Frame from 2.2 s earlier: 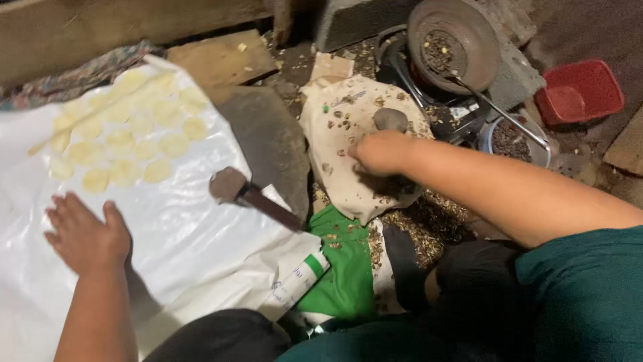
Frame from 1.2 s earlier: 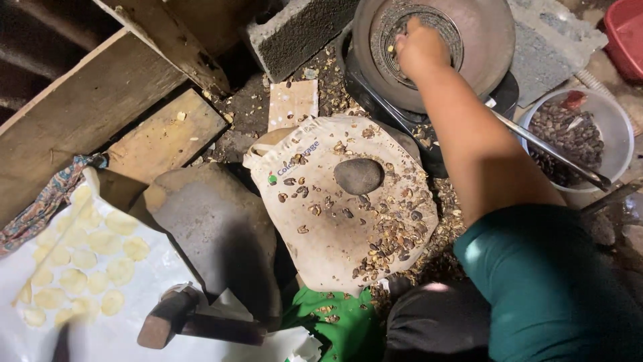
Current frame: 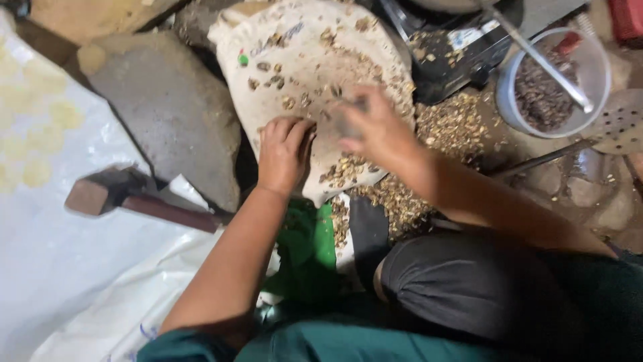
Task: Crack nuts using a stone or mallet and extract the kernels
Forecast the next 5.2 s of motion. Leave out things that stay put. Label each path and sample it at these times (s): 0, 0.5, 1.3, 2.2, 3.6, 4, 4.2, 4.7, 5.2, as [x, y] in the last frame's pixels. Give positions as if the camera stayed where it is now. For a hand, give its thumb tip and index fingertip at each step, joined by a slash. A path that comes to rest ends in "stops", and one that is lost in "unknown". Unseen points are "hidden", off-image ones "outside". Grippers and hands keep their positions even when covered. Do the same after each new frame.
round grey stone: [349, 118] [368, 121] [335, 139] [310, 124] [316, 122] [306, 132] [286, 133] [286, 116] [298, 124]
handful of brown roasted nuts: [307, 131] [318, 123] [306, 128] hidden [280, 138] [276, 143] stops
left hand: [316, 136]/[315, 124] [327, 136]/[322, 125] [312, 138]/[305, 132] [302, 141]/[286, 126] [278, 140]/[277, 128] [292, 149]/[277, 133] [280, 154]/[270, 137] [274, 148]/[272, 140] [274, 145]/[266, 130]
right hand: [344, 139]/[342, 104] [362, 132]/[369, 100] [333, 147]/[337, 120] [310, 142]/[307, 111] [315, 135]/[317, 104] [309, 146]/[302, 114] [292, 150]/[278, 123] [287, 123]/[287, 92] [295, 136]/[302, 108]

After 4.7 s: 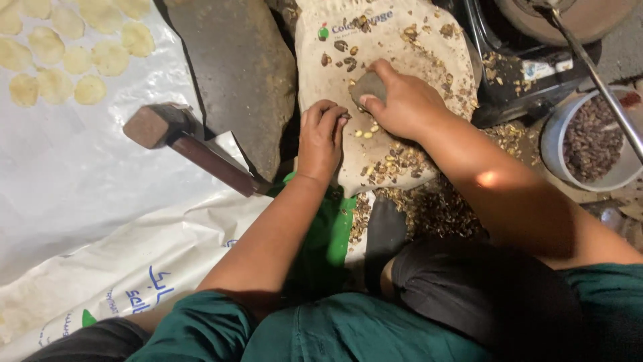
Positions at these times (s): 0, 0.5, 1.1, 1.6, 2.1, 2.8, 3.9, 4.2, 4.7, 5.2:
round grey stone: [368, 89] [376, 100] [372, 96] [370, 89] [373, 100] [431, 74] [444, 64] stops
handful of pale yellow kernels: [366, 132] [366, 132] [366, 132] [366, 132] [366, 132] [366, 132] [366, 132] [366, 132] [380, 131] [362, 133]
left hand: [345, 118]/[345, 110] [343, 116]/[341, 99] [355, 118]/[344, 103] [336, 118]/[341, 100] [351, 119]/[337, 88] [356, 125]/[361, 107] [341, 111]/[341, 128] [339, 94]/[342, 106] [358, 96]/[362, 96] [350, 114]/[366, 113]
right hand: [368, 96]/[375, 65] [371, 112]/[384, 85] [373, 112]/[372, 80] [368, 100]/[379, 72] [367, 109]/[376, 80] [438, 104]/[415, 63] [388, 168]/[388, 161] [397, 155]/[398, 149] [388, 135]/[386, 132] [379, 147]/[371, 125]

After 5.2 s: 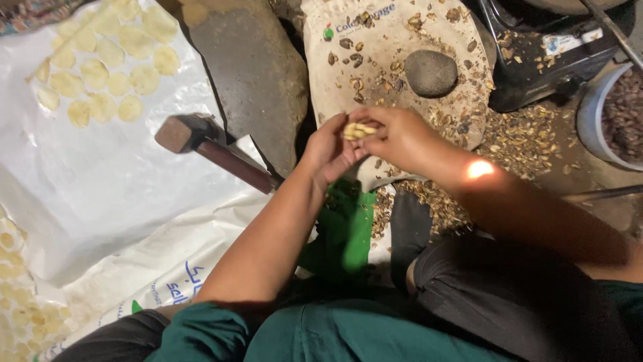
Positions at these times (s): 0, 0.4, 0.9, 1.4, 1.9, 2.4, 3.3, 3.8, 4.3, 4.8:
mallet with brown handle: [207, 147] [207, 147] [206, 120] [225, 86] [182, 53] [183, 50] [201, 50] [153, 34] [174, 54] [129, 48]
handful of pale yellow kernels: [358, 131] [193, 63] hidden hidden hidden hidden hidden [212, 72] hidden hidden
left hand: [345, 113]/[360, 112] [134, 46]/[160, 65] [177, 101]/[183, 96] [190, 80]/[191, 74] [194, 77]/[186, 73] [191, 79]/[183, 79] [176, 87]/[173, 85] [189, 83]/[181, 81] [174, 99]/[170, 96] [186, 89]/[177, 89]
right hand: [368, 140]/[360, 120] [323, 90]/[306, 79] [216, 140]/[240, 112] [228, 97]/[258, 88] [196, 62]/[218, 36] [194, 67]/[221, 41] [210, 61]/[238, 32] [170, 51]/[199, 37] [186, 65]/[213, 42] [155, 63]/[176, 57]

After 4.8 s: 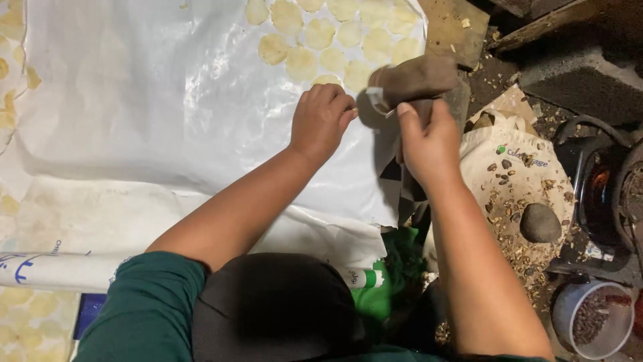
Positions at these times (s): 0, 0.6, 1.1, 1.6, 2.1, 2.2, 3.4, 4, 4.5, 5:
mallet with brown handle: [415, 93] [407, 87] [422, 86] [388, 108] [390, 119] [366, 124] [383, 99] [372, 116] [360, 116] [407, 77]
handful of pale yellow kernels: hidden hidden hidden hidden hidden hidden hidden [296, 146] [305, 130] [314, 114]
left hand: [355, 114]/[350, 107] [342, 120]/[338, 114] [328, 129]/[325, 118] [320, 130]/[319, 125] [331, 128]/[325, 122] [315, 126]/[316, 122] [293, 109]/[302, 99] [300, 146]/[297, 128] [299, 121]/[305, 111] [313, 118]/[308, 87]
right hand: [399, 107]/[412, 116] [396, 105]/[415, 102] [407, 100]/[432, 99] [381, 123]/[411, 115] [367, 139]/[386, 137] [355, 145]/[384, 132] [369, 119]/[393, 115] [365, 130]/[394, 119] [350, 135]/[375, 130] [391, 110]/[403, 107]

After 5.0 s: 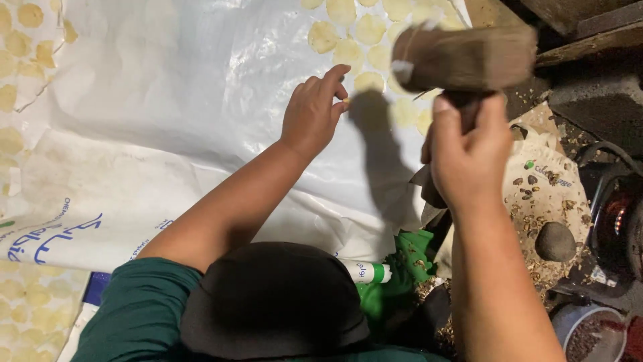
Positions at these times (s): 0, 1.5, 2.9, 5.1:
mallet with brown handle: [462, 75] [400, 85] [420, 182] [350, 42]
white plastic sheet with flattened yellow chips: [246, 85] [246, 85] [260, 74] [533, 131]
left hand: [343, 105]/[345, 72] [320, 91]/[320, 72] [322, 95]/[306, 55] [481, 258]/[486, 245]
right hand: [438, 108]/[451, 107] [378, 103]/[401, 101] [413, 196]/[423, 199] [606, 236]/[611, 233]

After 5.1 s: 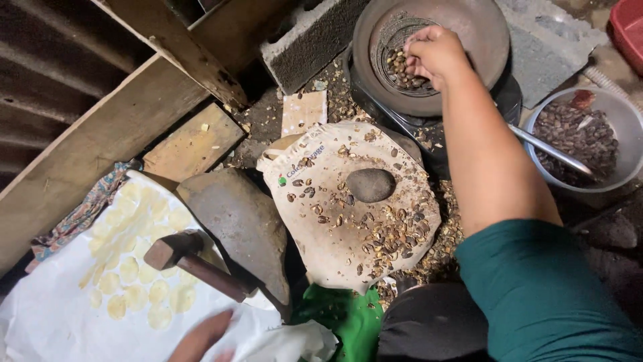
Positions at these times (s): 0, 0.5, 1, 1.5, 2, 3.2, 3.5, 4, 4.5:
round grey stone: [371, 185] [371, 185] [371, 185] [343, 215] [334, 221] [315, 222] [311, 221] [321, 233] [310, 220]
white plastic sheet with flattened yellow chips: [116, 297] [134, 344] stops
handful of brown roasted nuts: [410, 62] [307, 238] [304, 250] [305, 239] [306, 227] [309, 225] hidden hidden hidden
left hand: [235, 327]/[245, 302] [301, 229]/[307, 233] [295, 244]/[304, 237] [320, 229]/[318, 220] [309, 231]/[305, 221] [311, 230]/[305, 226] [300, 237]/[295, 226] [307, 234]/[302, 231] [294, 241]/[289, 228]
right hand: [407, 49]/[407, 42] [313, 227]/[297, 204] [381, 211]/[383, 196] [344, 222]/[345, 199] [338, 221]/[336, 201] [320, 229]/[314, 206] [314, 225]/[312, 202] [321, 232]/[321, 211] [314, 223]/[313, 201]

